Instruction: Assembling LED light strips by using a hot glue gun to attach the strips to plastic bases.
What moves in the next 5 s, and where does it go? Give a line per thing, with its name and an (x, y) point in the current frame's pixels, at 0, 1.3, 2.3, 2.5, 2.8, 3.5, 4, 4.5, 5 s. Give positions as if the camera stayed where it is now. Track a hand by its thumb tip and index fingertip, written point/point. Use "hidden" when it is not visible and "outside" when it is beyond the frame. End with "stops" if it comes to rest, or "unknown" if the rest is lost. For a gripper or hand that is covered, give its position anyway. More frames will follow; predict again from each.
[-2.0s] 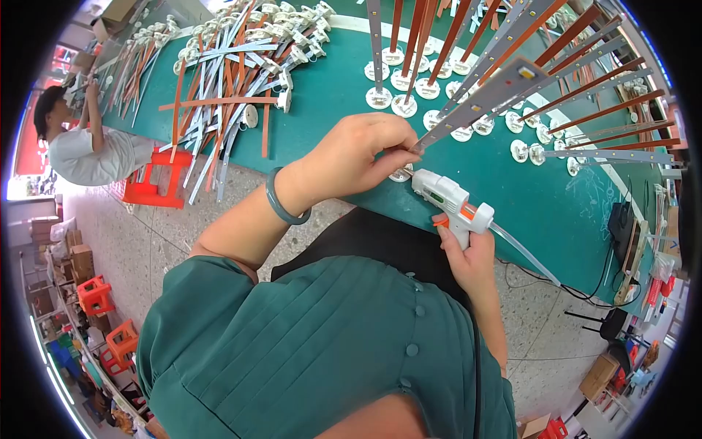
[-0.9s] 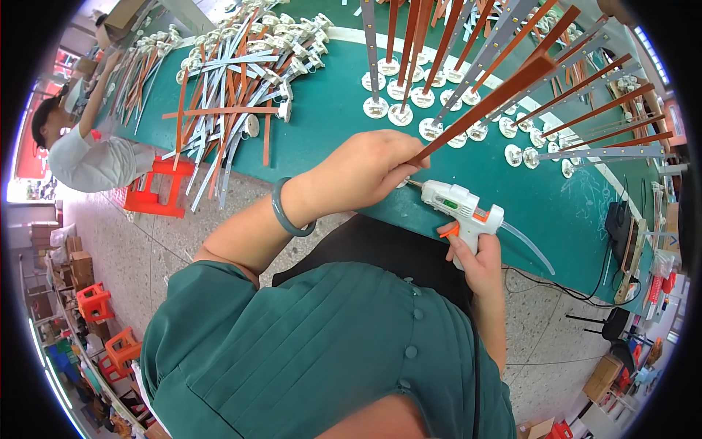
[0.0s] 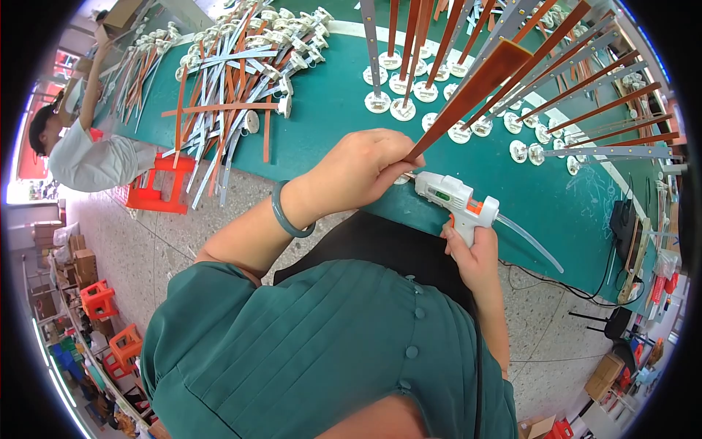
white hot glue gun: (458, 203) (543, 231) (505, 221) (481, 218) (457, 205) (443, 198) (441, 198) (445, 198) (458, 201)
LED strip with round white base: (226, 108) (221, 105) (348, 76) (374, 80) (439, 92) (433, 109) (468, 132) (452, 94) (405, 81)
right hand: (450, 230)/(450, 221) (526, 252)/(527, 225) (491, 251)/(492, 220) (470, 247)/(470, 217) (447, 237)/(443, 216) (435, 226)/(434, 211) (433, 225)/(436, 218) (437, 226)/(441, 218) (449, 229)/(448, 209)

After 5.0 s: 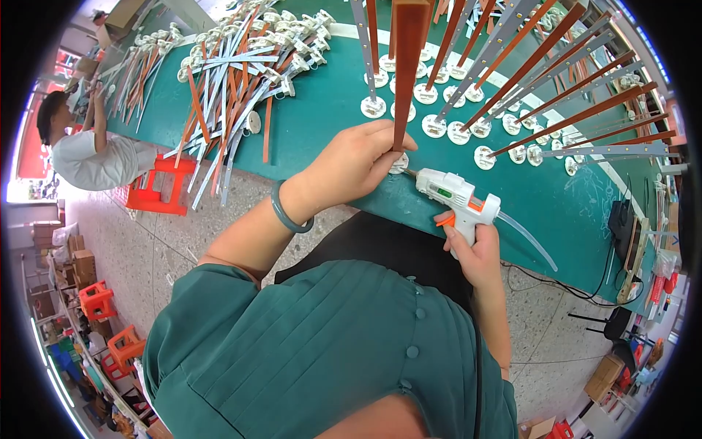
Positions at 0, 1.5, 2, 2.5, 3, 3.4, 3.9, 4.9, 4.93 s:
white hot glue gun: (457, 201) (508, 210) (518, 213) (523, 217) (518, 212) stops
LED strip with round white base: (405, 82) (510, 95) (520, 95) (520, 102) stops
LED strip with round white base: (235, 59) (235, 59) (235, 59) (235, 59) (232, 53) (194, 21) (180, 37) (153, 52) (148, 51)
left hand: (396, 154)/(409, 148) (450, 151)/(462, 139) (456, 148)/(463, 132) (365, 142)/(340, 143) (232, 52)/(235, 45) (205, 29)/(202, 25) (186, 38)/(183, 36) (162, 54)/(161, 52) (159, 55)/(158, 52)
right hand: (449, 229)/(447, 209) (498, 241)/(493, 209) (507, 243)/(500, 209) (508, 247)/(505, 214) (504, 243)/(500, 212) stops

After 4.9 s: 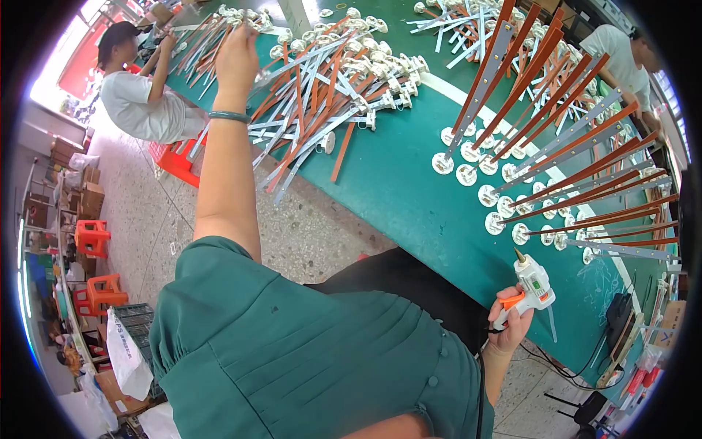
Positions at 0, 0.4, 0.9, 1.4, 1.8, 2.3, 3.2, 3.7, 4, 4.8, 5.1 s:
white hot glue gun: (532, 285) (532, 287) (502, 277) (488, 261) (484, 256) (487, 258) (486, 259) (489, 260) (509, 271) (516, 274) (517, 275)
LED strip with round white base: (247, 26) (220, 19) (523, 183) (520, 186) (526, 183) (513, 169) (514, 173) (520, 184) (438, 115) (468, 59) (471, 54)
left hand: (255, 35)/(254, 31) (239, 17)/(245, 7) (467, 212)/(476, 205) (464, 214)/(467, 208) (464, 214)/(466, 207) (461, 211)/(467, 207) (457, 214)/(471, 217) (458, 215)/(473, 218) (438, 179)/(453, 177) (465, 86)/(461, 82) (463, 94)/(461, 89)
right hand: (514, 308)/(518, 282) (513, 309)/(518, 282) (488, 300)/(492, 278) (474, 281)/(473, 267) (468, 276)/(471, 270) (472, 279)/(474, 270) (473, 280)/(474, 269) (475, 280)/(476, 273) (491, 293)/(494, 272) (498, 295)/(502, 271) (497, 297)/(505, 270)

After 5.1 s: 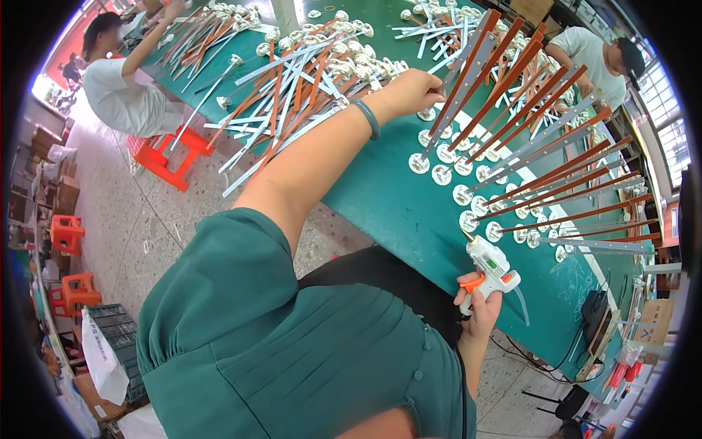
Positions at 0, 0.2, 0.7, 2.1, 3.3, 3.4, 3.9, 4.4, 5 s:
white hot glue gun: (491, 269) (491, 269) (495, 271) (499, 268) (494, 271) (494, 272) (497, 277) (541, 313) (543, 315)
LED strip with round white base: (452, 60) (452, 61) (352, 137) (374, 77) (411, 49) (408, 50) (399, 35) (374, 80) (446, 164)
left hand: (442, 97)/(440, 93) (430, 91)/(433, 84) (392, 178)/(390, 169) (368, 44)/(364, 47) (393, 85)/(389, 45) (407, 101)/(401, 64) (413, 85)/(410, 81) (397, 153)/(400, 144) (452, 237)/(457, 226)
right hand: (473, 290)/(479, 265) (473, 290)/(479, 264) (478, 294)/(481, 271) (480, 288)/(473, 278) (476, 293)/(480, 267) (476, 293)/(480, 267) (478, 297)/(482, 272) (539, 318)/(533, 332) (443, 261)/(449, 257)

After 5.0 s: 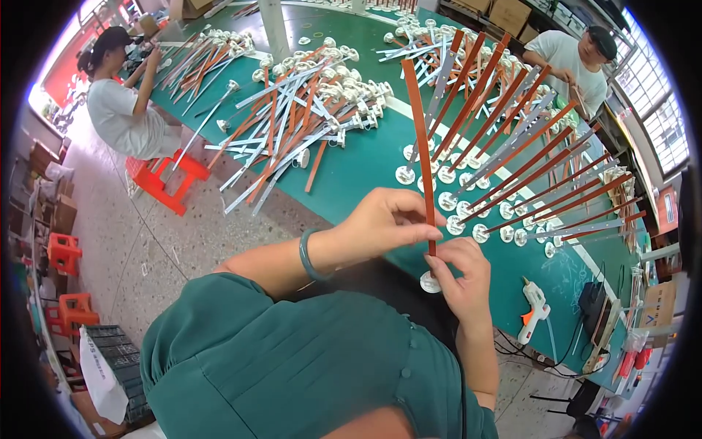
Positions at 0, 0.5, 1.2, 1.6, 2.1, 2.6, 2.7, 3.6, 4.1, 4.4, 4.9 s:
LED strip with round white base: (424, 170) (434, 190) (428, 194) (425, 198) (444, 200) (591, 274) (599, 267) (594, 231) (583, 231) stops
LED strip with round white base: (201, 124) (201, 124) (201, 124) (201, 124) (201, 124) (201, 124) (201, 124) (201, 124) (201, 124) (201, 127) (207, 89)
left hand: (435, 234)/(439, 225) (426, 200)/(427, 197) (415, 185)/(412, 186) (395, 169)/(396, 173) (280, 101)/(274, 109) (392, 210)/(392, 213) (388, 225)/(388, 231) (245, 249)/(242, 247) (179, 143)/(170, 129) (218, 112)/(209, 94) (221, 93)/(220, 92)
right hand: (431, 260)/(436, 255) (437, 270)/(440, 268) (441, 266)/(444, 266) (446, 264)/(450, 266) (445, 273)/(451, 273) (531, 275)/(532, 276) (546, 266)/(547, 265) (552, 250)/(558, 240) (586, 294)/(591, 292) (573, 304)/(579, 303) (563, 317)/(566, 316)

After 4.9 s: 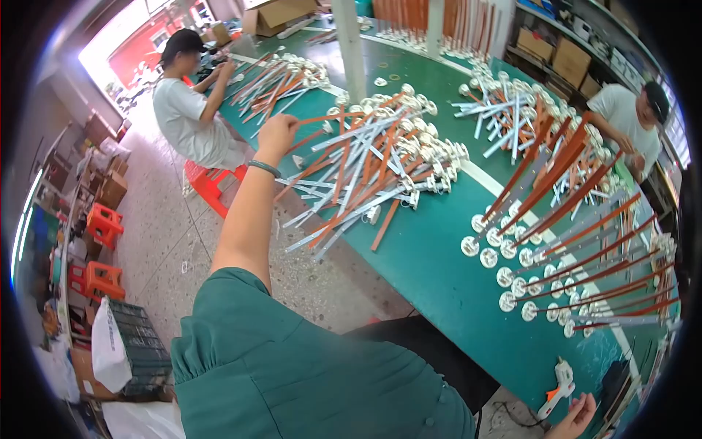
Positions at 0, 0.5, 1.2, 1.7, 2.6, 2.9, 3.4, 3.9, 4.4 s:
white hot glue gun: (562, 384) (562, 384) (562, 384) (562, 384) (529, 355) (505, 341) (498, 330) (502, 331) (503, 334)
LED strip with round white base: (280, 119) (368, 172) (522, 288) (481, 233) (516, 252) (538, 261) (543, 273) (541, 263) (518, 245)
left hand: (294, 125)/(293, 123) (280, 125)/(289, 118) (487, 313)/(510, 277) (488, 300)/(494, 296) (482, 293)/(485, 287) (488, 295)/(485, 289) (487, 297)/(484, 291) (484, 296)/(484, 292) (483, 293)/(493, 290)
right hand: (584, 397)/(587, 395) (518, 370)/(534, 352) (481, 360)/(473, 354) (533, 393)/(544, 386) (506, 374)/(516, 355) (485, 358)/(488, 349) (482, 347)/(485, 335) (486, 346)/(489, 335) (488, 350)/(488, 338)

